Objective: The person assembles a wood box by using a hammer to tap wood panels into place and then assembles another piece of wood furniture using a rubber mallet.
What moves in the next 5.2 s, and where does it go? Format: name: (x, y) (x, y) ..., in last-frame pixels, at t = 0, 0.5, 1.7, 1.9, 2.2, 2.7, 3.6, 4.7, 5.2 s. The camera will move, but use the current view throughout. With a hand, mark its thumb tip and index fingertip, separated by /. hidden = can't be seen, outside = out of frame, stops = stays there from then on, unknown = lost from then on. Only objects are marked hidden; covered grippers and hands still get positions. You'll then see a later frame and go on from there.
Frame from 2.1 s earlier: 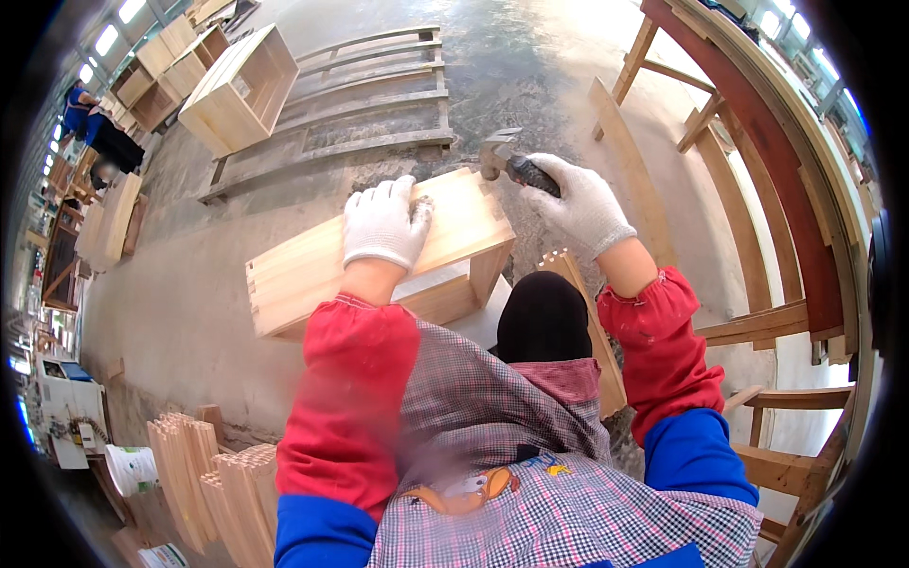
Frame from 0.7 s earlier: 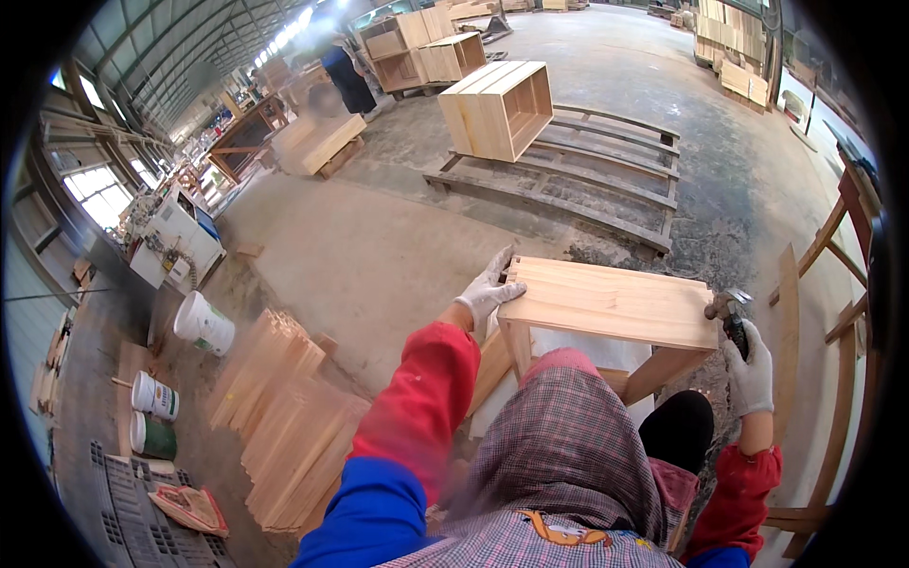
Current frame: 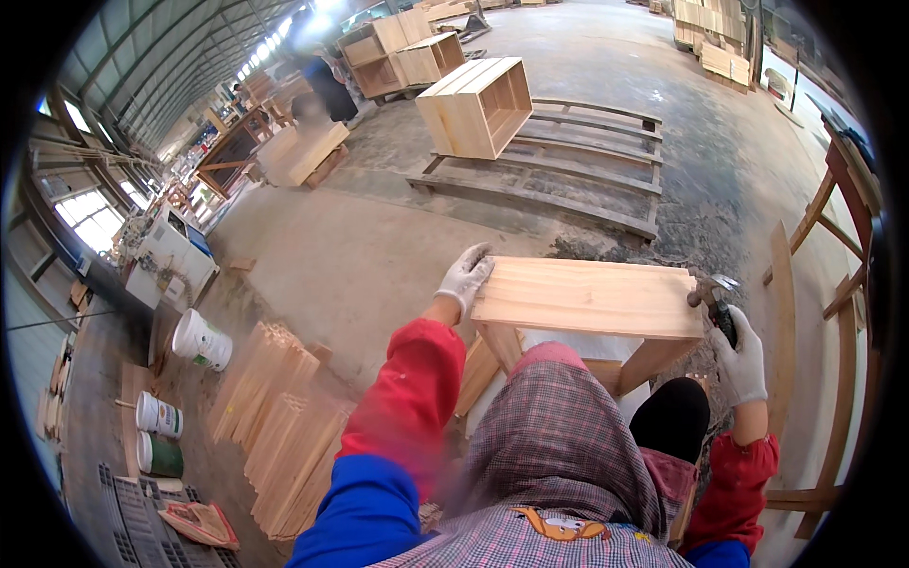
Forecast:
claw hammer with black handle: (720, 314) (721, 313) (715, 310) (696, 313) (626, 325) (577, 315) (512, 309) (507, 282) (503, 282)
dovetailed wooden box frame: (587, 308) (590, 311) (589, 311) (589, 311) (589, 309) (594, 309) (608, 304) stops
left hand: (491, 260)/(489, 247) (488, 295)/(483, 271) (493, 259)/(499, 258) (494, 256)/(501, 260) (487, 255)/(497, 255) (494, 258)/(507, 256) (501, 252)/(510, 247) (490, 250)/(506, 254) (488, 248)/(503, 250)
right hand: (718, 332)/(719, 309) (719, 335)/(720, 311) (712, 329)/(715, 307) (694, 336)/(701, 311) (630, 351)/(635, 321) (589, 344)/(591, 313) (526, 328)/(525, 301) (514, 304)/(517, 283) (510, 302)/(516, 286)

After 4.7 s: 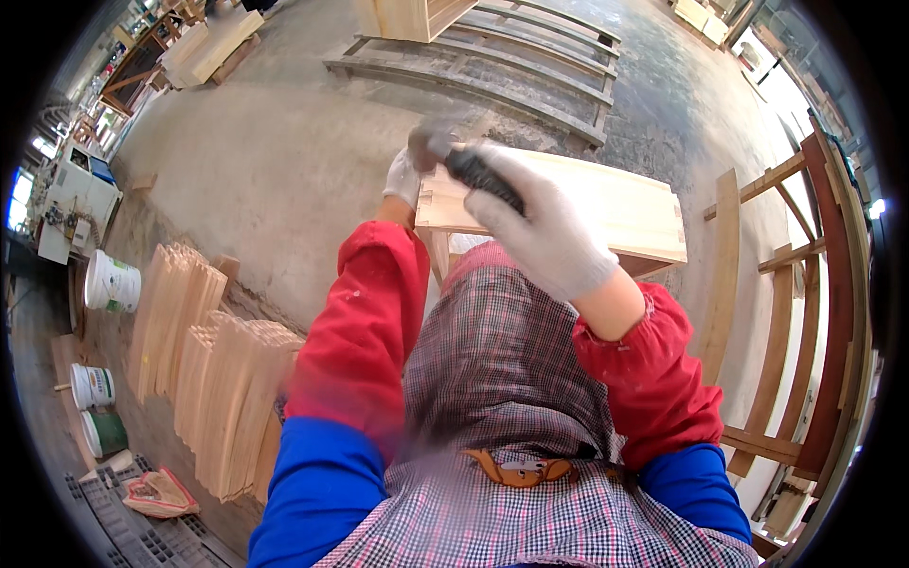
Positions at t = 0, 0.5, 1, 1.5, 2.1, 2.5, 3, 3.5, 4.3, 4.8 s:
claw hammer with black handle: (469, 168) (459, 168) (463, 175) (459, 159) (459, 166) (471, 146) (453, 159) (568, 185) (564, 189) (559, 191)
dovetailed wooden box frame: (565, 207) (565, 206) (565, 208) (567, 207) (562, 205) (563, 214) (553, 208) (545, 212) (534, 214) (537, 215)
left hand: (423, 133)/(442, 140) (423, 130)/(439, 134) (422, 133)/(437, 135) (421, 133)/(434, 134) (419, 131)/(431, 131) (415, 140)/(425, 139) (416, 140)/(430, 136) (441, 204)/(423, 141) (413, 175)/(406, 147) (418, 213)/(405, 169)
right hand: (480, 198)/(480, 171) (471, 196)/(474, 174) (478, 197)/(477, 170) (469, 181)/(467, 149) (475, 180)/(473, 158) (480, 164)/(481, 140) (463, 184)/(467, 166) (571, 208)/(571, 185) (568, 215)/(570, 191) unknown

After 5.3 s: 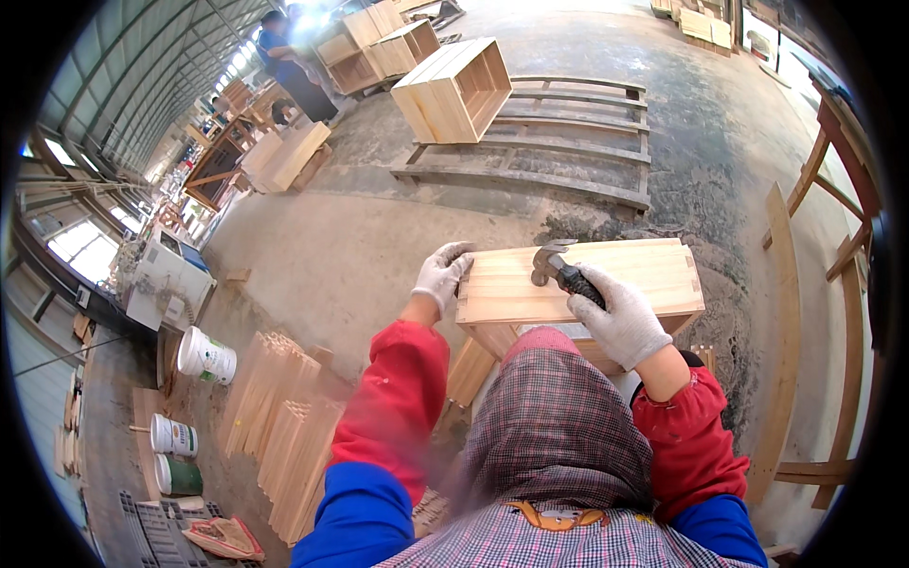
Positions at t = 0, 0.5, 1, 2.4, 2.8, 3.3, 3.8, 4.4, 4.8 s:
claw hammer with black handle: (570, 277) (570, 274) (573, 273) (485, 294) (486, 270) (491, 266) (483, 287) (482, 312) (484, 275)
dovetailed wooden box frame: (571, 298) (569, 297) (574, 294) (596, 281) stops
left hand: (469, 256)/(471, 247) (467, 253)/(468, 240) (499, 320)/(459, 276) (492, 323)/(471, 291) stops
right hand: (578, 300)/(576, 278) (577, 294)/(575, 280) (577, 297)/(580, 275) (499, 311)/(498, 289) (493, 290)/(494, 270) (499, 281)/(500, 260) (492, 307)/(493, 284) (498, 332)/(492, 303) (492, 300)/(492, 276)

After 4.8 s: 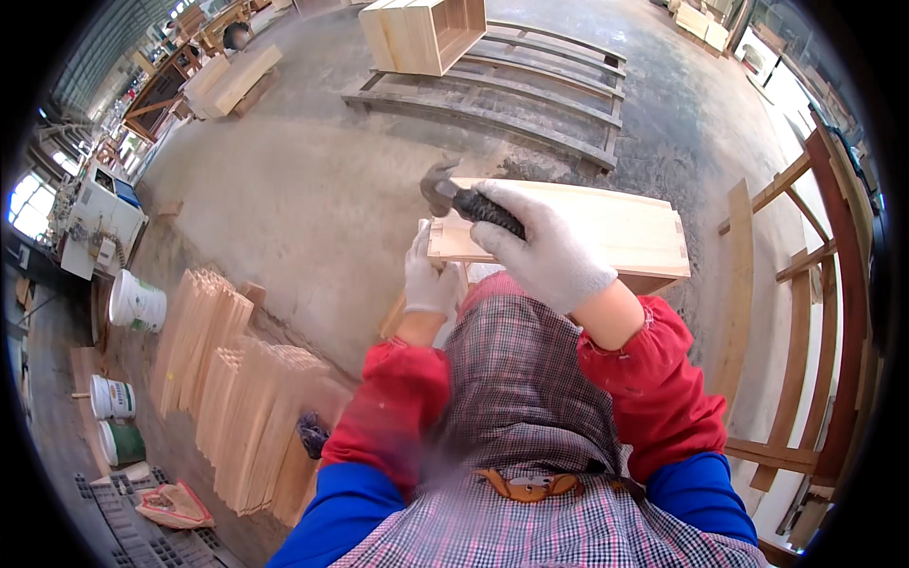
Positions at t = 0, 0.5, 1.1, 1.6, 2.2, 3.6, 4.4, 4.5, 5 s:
claw hammer with black handle: (473, 206) (468, 207) (472, 182) (469, 193) (591, 329) (585, 314) (579, 320) (582, 318) (665, 325)
dovetailed wooden box frame: (571, 231) (573, 238) (570, 241) (571, 238) (556, 247) (599, 249) (597, 247) (596, 239) (574, 243)
left hand: (452, 264)/(433, 227) (450, 269)/(432, 231) (444, 262)/(437, 232) (450, 261)/(443, 229) (441, 196)/(435, 164) (605, 258)/(612, 191) (642, 210)/(635, 203) (640, 203)/(632, 200) (622, 188)/(604, 185)
right hand: (482, 237)/(480, 209) (480, 224)/(479, 198) (480, 203)/(482, 184) (479, 211)/(482, 199) (611, 335)/(592, 331) (603, 319)/(579, 315) (593, 325)/(571, 322) (597, 326)/(574, 321) (669, 352)/(662, 330)

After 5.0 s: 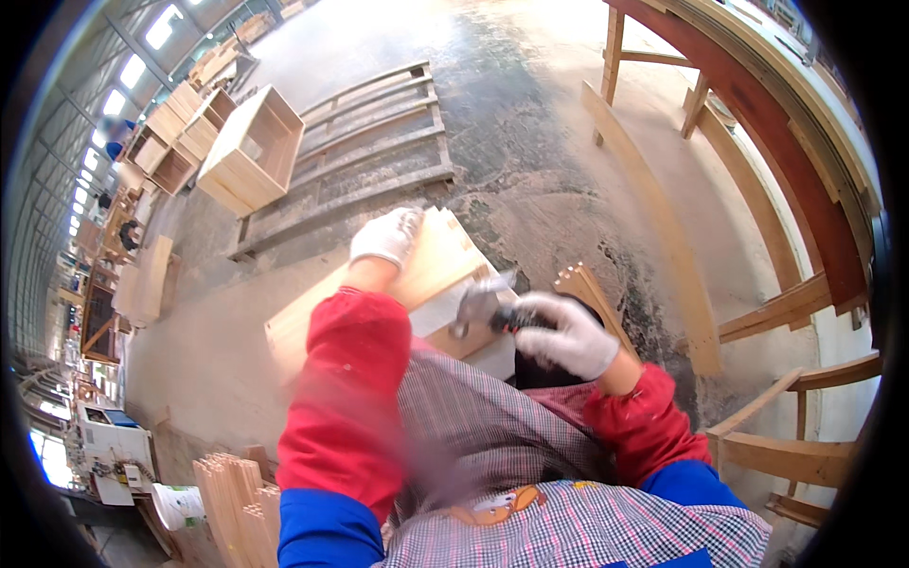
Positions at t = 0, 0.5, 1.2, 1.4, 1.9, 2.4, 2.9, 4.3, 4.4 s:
claw hammer with black handle: (506, 317) (518, 231) (506, 205) (504, 208) (494, 198) (511, 194) (532, 252) (531, 262) (532, 262)
dovetailed wooden box frame: (412, 287) (417, 288) (421, 285) (419, 284) (423, 284) (409, 291) (417, 288) (398, 302) (398, 300)
left hand: (416, 213)/(410, 217) (401, 213)/(397, 228) (406, 216)/(401, 233) (405, 215)/(400, 231) (408, 217)/(402, 232) (449, 241)/(413, 200) (494, 240)/(453, 198) (274, 303)/(277, 297) (277, 315)/(272, 296)
right hand: (523, 340)/(510, 320) (529, 252)/(525, 224) (512, 236)/(511, 206) (514, 226)/(514, 201) (500, 213)/(500, 189) (514, 206)/(513, 204) (531, 254)/(530, 253) stops

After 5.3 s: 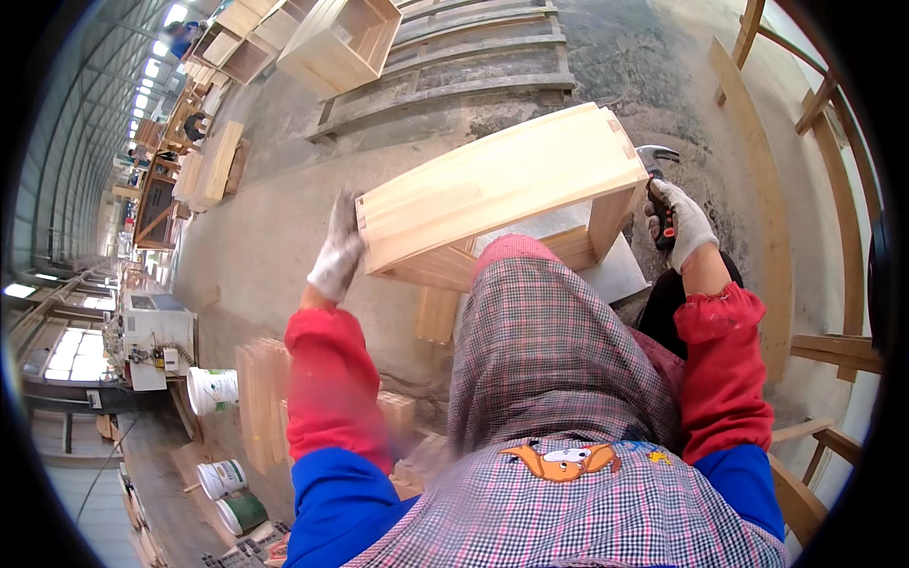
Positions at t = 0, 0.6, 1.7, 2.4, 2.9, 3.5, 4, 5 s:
claw hammer with black handle: (658, 192) (655, 192) (653, 191) (644, 184) (642, 184) (654, 162) (636, 117) (640, 109)
dovetailed wooden box frame: (501, 196) (500, 195) (497, 193) (496, 200) (543, 192) (521, 186) (539, 187) (538, 185)
left hand: (366, 232)/(352, 191) (359, 200)/(355, 183) (341, 256)/(339, 192) (365, 172)/(367, 160) (612, 153)/(578, 90) (557, 93)/(541, 103) (540, 102)/(527, 116) (538, 101)/(526, 117)
right hand: (657, 182)/(653, 185) (652, 180)/(649, 182) (652, 179)/(650, 187) (644, 178)/(639, 185) (640, 182)/(633, 185) (652, 171)/(650, 163) (645, 145)/(645, 111) (647, 138)/(650, 100)

